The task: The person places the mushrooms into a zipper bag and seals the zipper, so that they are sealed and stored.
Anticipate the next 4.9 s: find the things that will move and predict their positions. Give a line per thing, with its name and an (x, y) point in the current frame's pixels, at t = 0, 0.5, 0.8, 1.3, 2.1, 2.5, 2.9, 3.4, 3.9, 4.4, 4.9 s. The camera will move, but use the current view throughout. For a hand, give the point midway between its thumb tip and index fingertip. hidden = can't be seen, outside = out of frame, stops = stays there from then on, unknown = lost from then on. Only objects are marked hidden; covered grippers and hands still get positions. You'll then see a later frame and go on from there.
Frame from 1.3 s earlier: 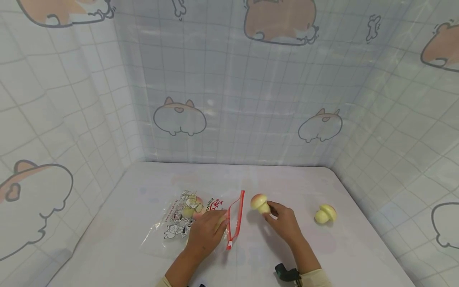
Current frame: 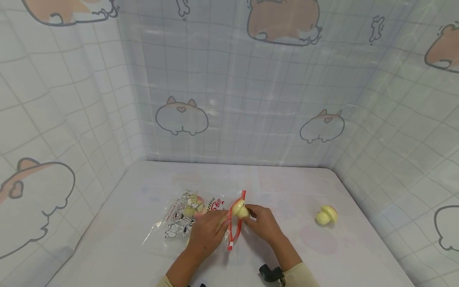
yellow mushroom with pinkish cap: (240, 209) (234, 207) (229, 207) (221, 206) (212, 207) (210, 206) (209, 206) stops
right hand: (237, 214) (231, 213) (226, 214) (221, 214) (219, 214) unknown

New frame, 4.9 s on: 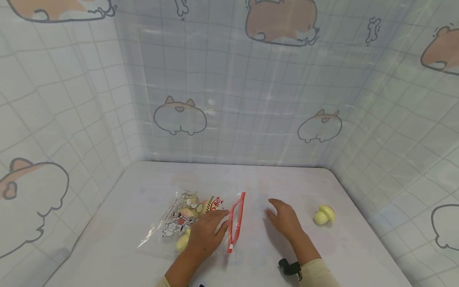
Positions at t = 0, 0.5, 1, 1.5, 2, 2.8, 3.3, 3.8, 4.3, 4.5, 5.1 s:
clear printed zipper bag with red seal: (197, 221) (198, 220) (197, 220) (198, 220) (198, 221) (198, 215) stops
yellow mushroom with pinkish cap: (325, 214) (325, 214) (325, 214) (325, 214) (325, 214) (320, 204) (320, 205) (318, 210) (318, 210) (317, 210) (309, 204)
right hand: (263, 207) (278, 208) (289, 206) (303, 206) (313, 209) (319, 210) (318, 210) (317, 213) (317, 213) (316, 213) (308, 207)

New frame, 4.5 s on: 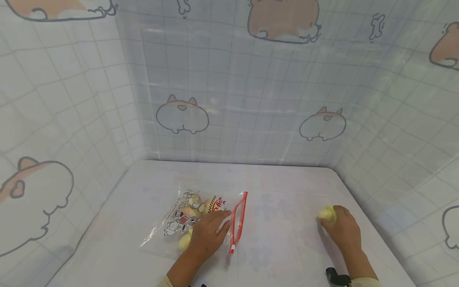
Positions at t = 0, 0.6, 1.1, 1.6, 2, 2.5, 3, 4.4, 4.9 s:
yellow mushroom with pinkish cap: (328, 214) (320, 210) (308, 208) (293, 207) (279, 209) (266, 209) (256, 210) (237, 215) (229, 214)
right hand: (324, 217) (315, 211) (302, 210) (287, 209) (272, 211) (259, 212) (249, 213) (225, 218) (222, 218)

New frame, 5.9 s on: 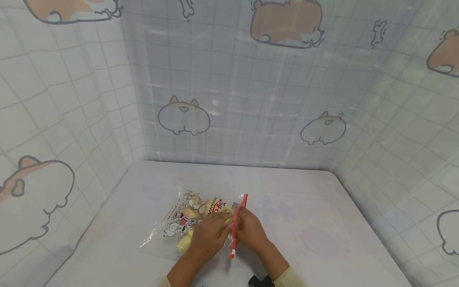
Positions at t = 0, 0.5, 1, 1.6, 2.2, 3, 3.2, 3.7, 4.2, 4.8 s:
left hand: (227, 222) (227, 222) (228, 228) (223, 234) (221, 268) (221, 256) (223, 253) (225, 250) stops
right hand: (224, 219) (230, 220) (232, 226) (237, 229) (235, 259) (226, 258) (226, 255) (225, 248) (224, 246) (226, 243)

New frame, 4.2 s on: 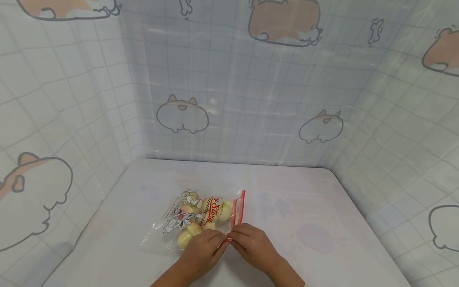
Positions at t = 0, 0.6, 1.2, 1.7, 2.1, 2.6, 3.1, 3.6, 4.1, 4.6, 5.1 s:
left hand: (222, 245) (223, 246) (220, 247) (215, 246) (214, 245) (212, 245) (209, 243) (208, 243) (208, 243) (208, 246) (212, 248)
right hand: (222, 242) (224, 239) (228, 232) (229, 226) (232, 223) (234, 220) (234, 217) (239, 212) (243, 209) (248, 208) (247, 207)

